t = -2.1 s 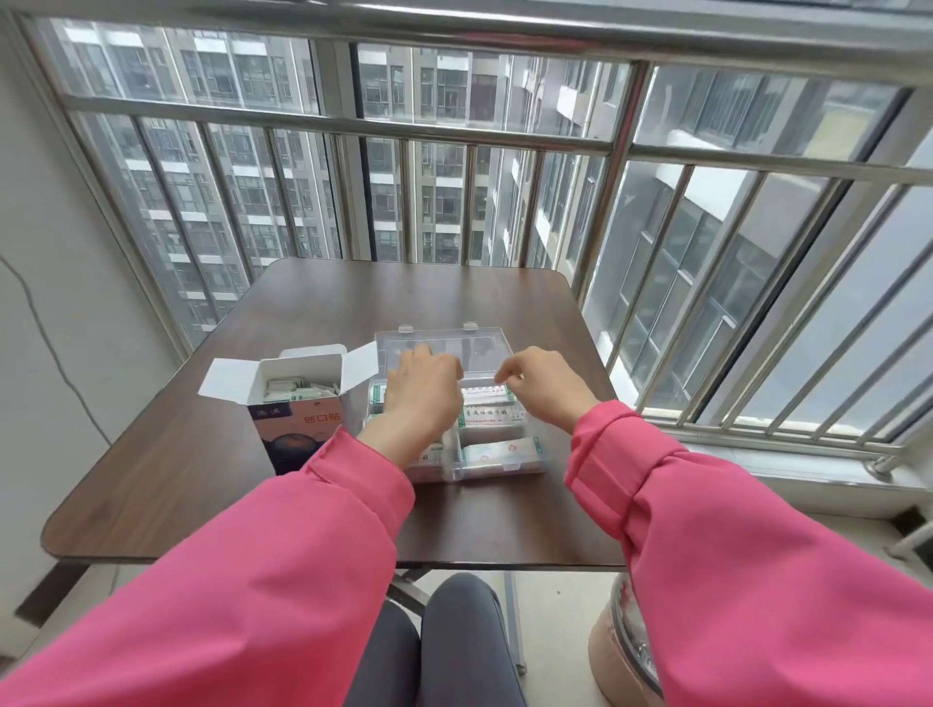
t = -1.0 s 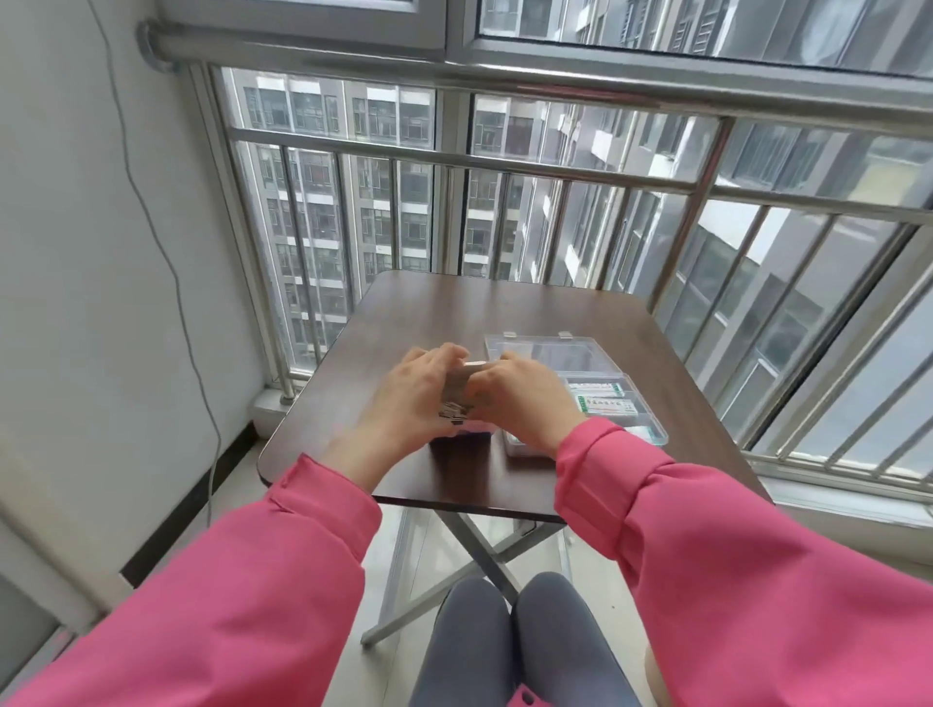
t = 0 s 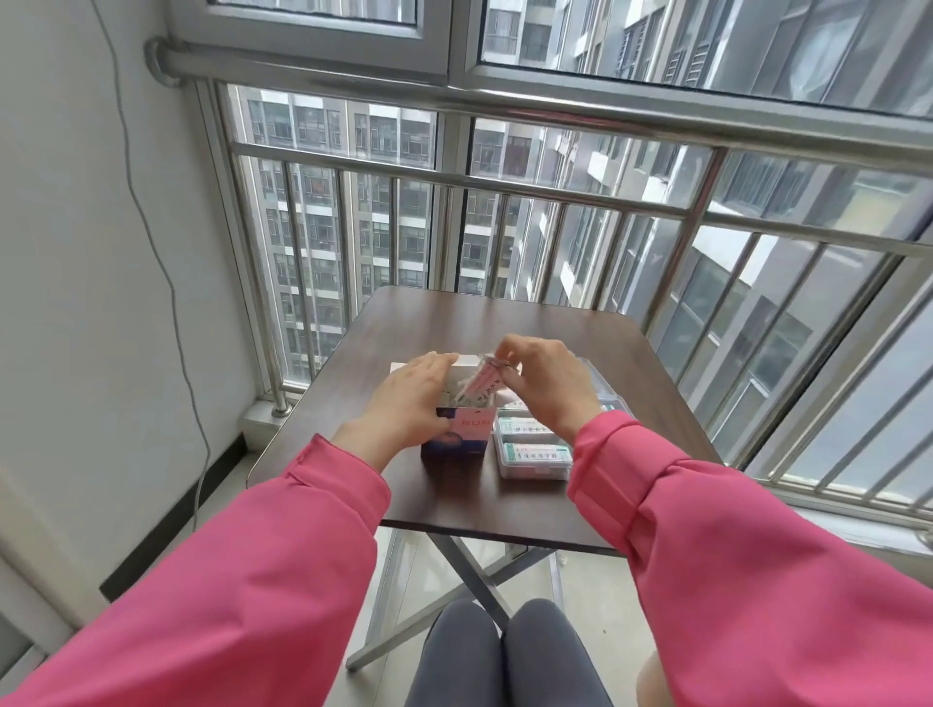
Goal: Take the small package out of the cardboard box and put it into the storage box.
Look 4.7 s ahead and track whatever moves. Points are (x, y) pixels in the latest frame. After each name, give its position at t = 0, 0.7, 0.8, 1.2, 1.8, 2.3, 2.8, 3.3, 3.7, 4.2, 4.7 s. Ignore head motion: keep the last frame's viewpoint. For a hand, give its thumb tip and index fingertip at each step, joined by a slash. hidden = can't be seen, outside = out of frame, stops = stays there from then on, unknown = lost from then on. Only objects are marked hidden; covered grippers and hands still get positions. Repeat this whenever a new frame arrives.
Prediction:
bunch of small bandage packets: (483, 379) (553, 380) (568, 383) (596, 386) (569, 366) (573, 361) (579, 365) (571, 359) (564, 356) (589, 367) (574, 363)
white and green bandage packet: hidden hidden hidden hidden (618, 393) (587, 408) (602, 406) (602, 406) hidden hidden hidden
white and green bandage packet: hidden hidden hidden hidden hidden hidden hidden (617, 373) (598, 398) (606, 405) (606, 405)
left hand: (452, 421)/(454, 348) (557, 360)/(572, 390) (573, 373)/(586, 394) (606, 396)/(605, 387) (579, 379)/(574, 379) (572, 369)/(572, 367) (582, 377)/(585, 367) (565, 368)/(574, 362) (559, 365)/(567, 365) (600, 385)/(593, 374) (576, 374)/(577, 369)
right hand: (498, 358)/(497, 355) (575, 373)/(570, 364) (584, 378)/(585, 368) (615, 409)/(619, 385) (643, 395)/(637, 386) (607, 402)/(600, 393) (614, 360)/(608, 377) (627, 384)/(632, 381) (608, 398)/(606, 396) (611, 351)/(605, 358) (610, 377)/(610, 365)

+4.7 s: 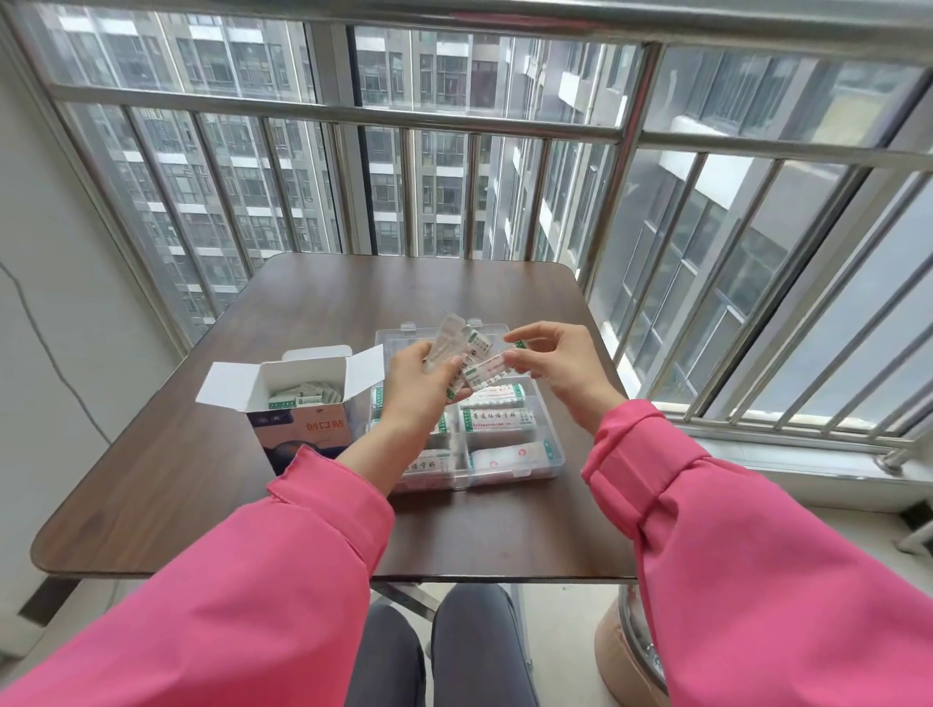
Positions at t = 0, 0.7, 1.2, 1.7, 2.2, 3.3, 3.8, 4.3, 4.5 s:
bunch of small bandage packets: (456, 346) (465, 345) (449, 332) (460, 330) (460, 333) (495, 370) (493, 383) (493, 392) (494, 393)
white and green bandage packet: (488, 369) (488, 374) (499, 376) (485, 392) (485, 395) (495, 395) hidden hidden hidden
left hand: (459, 360)/(462, 352) (466, 357)/(472, 355) (430, 341)/(448, 340) (444, 339)/(460, 333) (445, 342)/(459, 335) (478, 363)/(482, 356) (467, 369)/(482, 368) (456, 379)/(463, 369) (459, 380)/(465, 372)
right hand: (501, 359)/(503, 343) (496, 363)/(504, 346) (513, 364)/(518, 354) (496, 379)/(506, 372) (499, 381)/(501, 374) (516, 363)/(521, 361) (510, 381)/(508, 378) (509, 383)/(512, 373) (512, 380)/(518, 362)

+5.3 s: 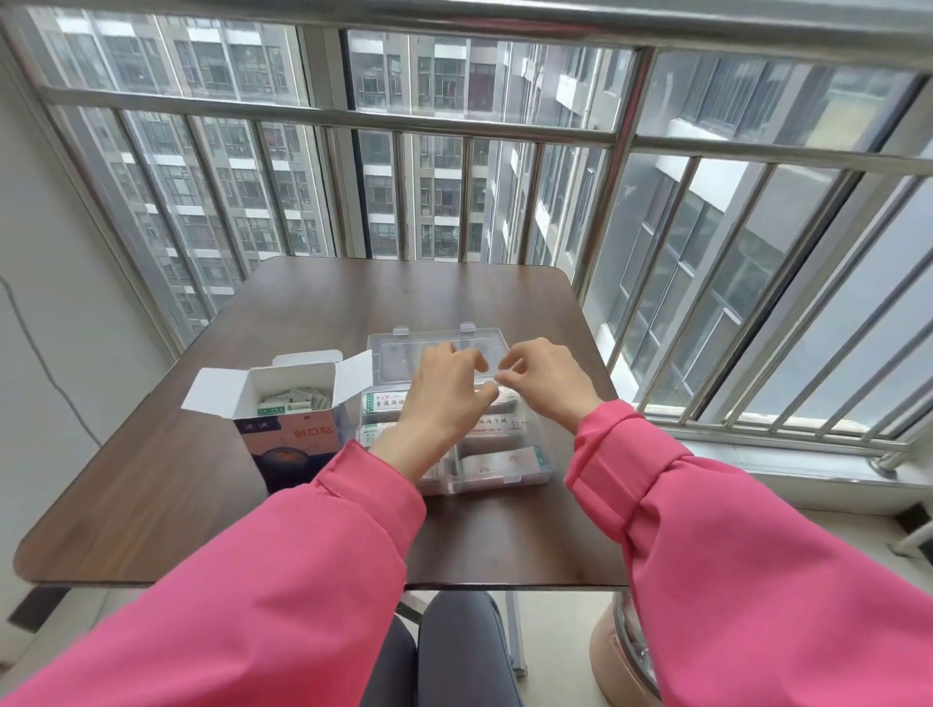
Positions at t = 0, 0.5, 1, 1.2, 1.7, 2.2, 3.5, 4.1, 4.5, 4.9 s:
open pink and navy cardboard box: (293, 423) (300, 422) (291, 451) (296, 462) (296, 466) (299, 443) (294, 425) stops
bunch of small bandage packets: hidden hidden hidden hidden hidden (278, 448) (360, 454) (424, 457) (463, 467) (560, 432)
left hand: (490, 376)/(481, 362) (303, 428)/(276, 342) (255, 504)/(258, 414) (249, 534)/(256, 443) (250, 532)/(257, 440) (259, 491)/(255, 404) (370, 454)/(377, 444) (417, 435)/(424, 442) (431, 421)/(455, 443) (469, 425)/(485, 406)
right hand: (497, 371)/(499, 370) (346, 402)/(347, 359) (325, 449)/(319, 431) (307, 495)/(323, 449) (326, 469)/(334, 447) (325, 444)/(323, 450) (395, 458)/(398, 442) (453, 453)/(474, 451) (480, 449)/(514, 453) (585, 418)/(613, 425)

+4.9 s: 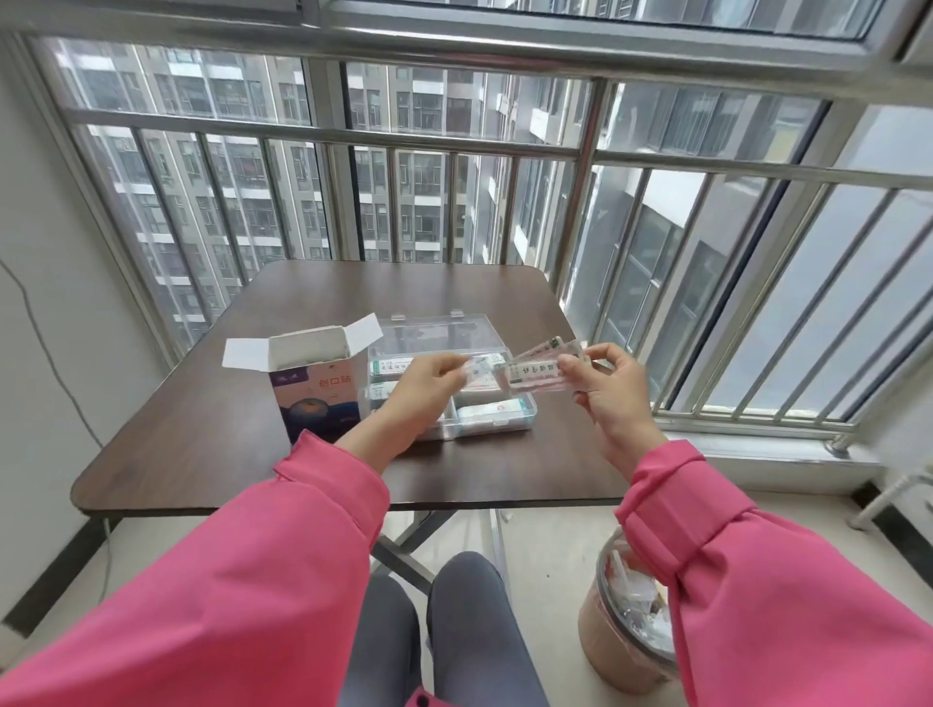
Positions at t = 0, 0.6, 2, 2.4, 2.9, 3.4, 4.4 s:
bunch of small bandage packets: (539, 369) (547, 356) (474, 358) (448, 339) (430, 313) (441, 318) (426, 326)
left hand: (466, 371)/(478, 358) (479, 376)/(483, 373) (476, 356)/(493, 368) (439, 348)/(450, 354) (423, 317)/(436, 319) (439, 326)/(449, 326) (427, 328)/(433, 332)
right hand: (558, 358)/(580, 358) (562, 347)/(585, 346) (487, 360)/(499, 351) (500, 350)/(506, 350) (494, 343)/(492, 335) (480, 315)/(483, 325) (485, 375)/(483, 371)

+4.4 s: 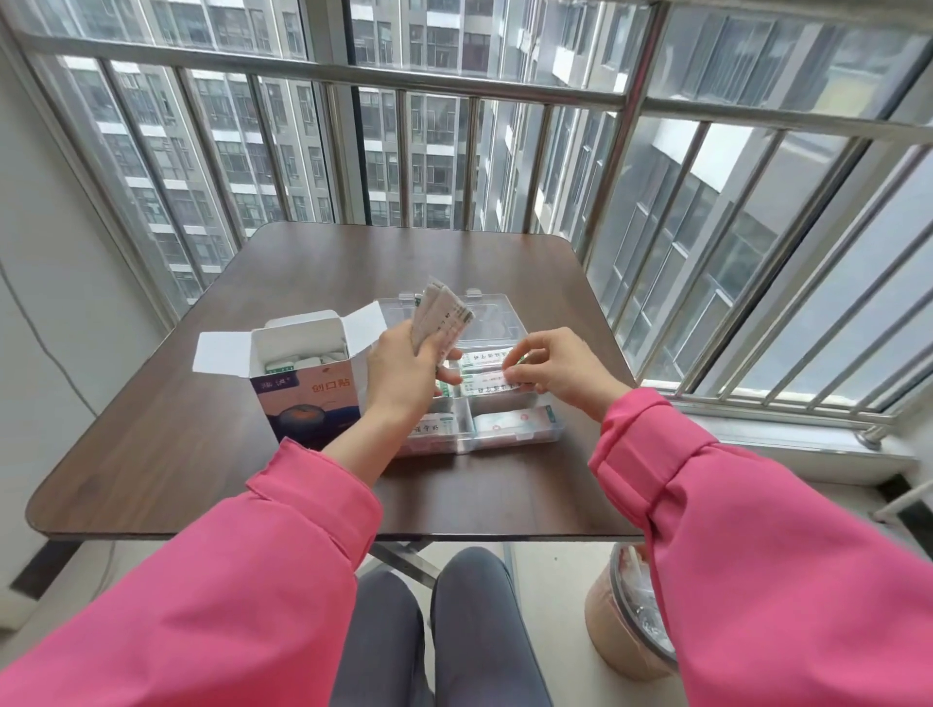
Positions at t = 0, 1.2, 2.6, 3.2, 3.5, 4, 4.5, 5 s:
bunch of small bandage packets: (439, 321) (460, 331) (471, 347) (472, 340) (466, 328) (483, 336) (462, 301) (457, 305)
left hand: (440, 323)/(447, 328) (465, 339)/(473, 340) (466, 357)/(465, 372) (466, 351)/(473, 356) (468, 343)/(475, 353) (477, 336)/(496, 346) (446, 304)/(466, 303) (442, 308)/(457, 308)
right hand: (506, 378)/(504, 374) (509, 368)/(509, 371) (517, 382)/(519, 376) (513, 384)/(513, 378) (507, 348)/(506, 350) (500, 347)/(504, 341) (516, 338)/(516, 330) (498, 355)/(493, 346)

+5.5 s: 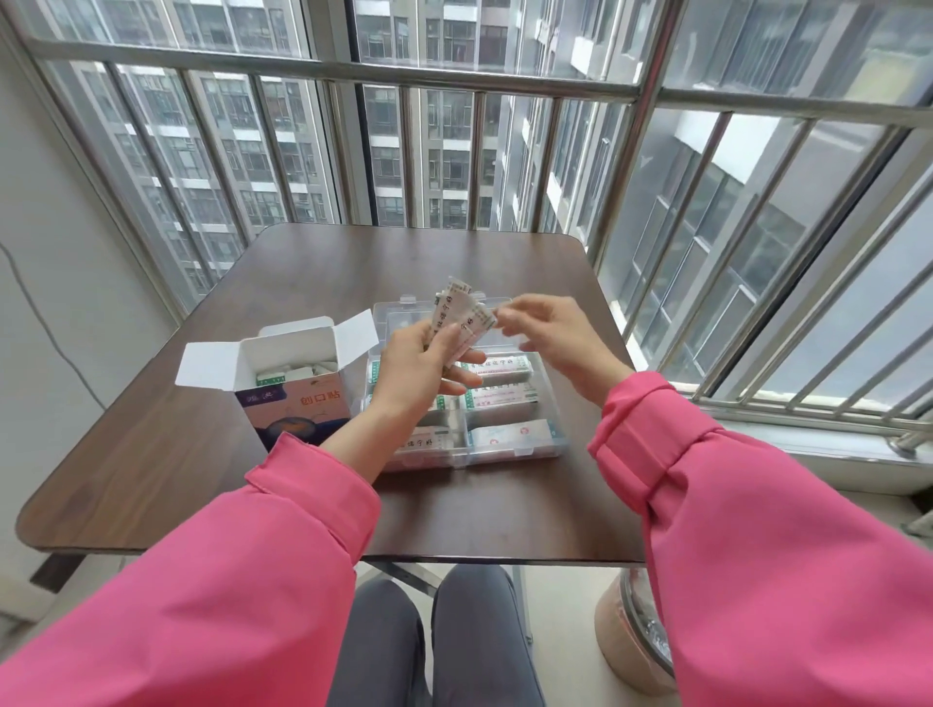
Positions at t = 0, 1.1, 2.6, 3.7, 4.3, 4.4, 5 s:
bunch of small bandage packets: (459, 318) (430, 307) (422, 299) (449, 321) (400, 365) (389, 358) (378, 361)
white and green bandage packet: hidden (508, 344) (484, 367) hidden hidden hidden hidden
white and green bandage packet: hidden (466, 337) (461, 325) (484, 353) (431, 403) (425, 401) (411, 393)
left hand: (455, 323)/(469, 327) (443, 324)/(448, 324) (429, 316)/(430, 326) (463, 338)/(468, 351) (422, 378)/(435, 390) (412, 378)/(416, 387) (388, 380)/(375, 400)
right hand: (495, 318)/(487, 323) (525, 346)/(525, 331) (477, 367)/(479, 360) (490, 338)/(488, 340) (429, 386)/(437, 368) (428, 383)/(434, 367) (432, 407)/(437, 394)

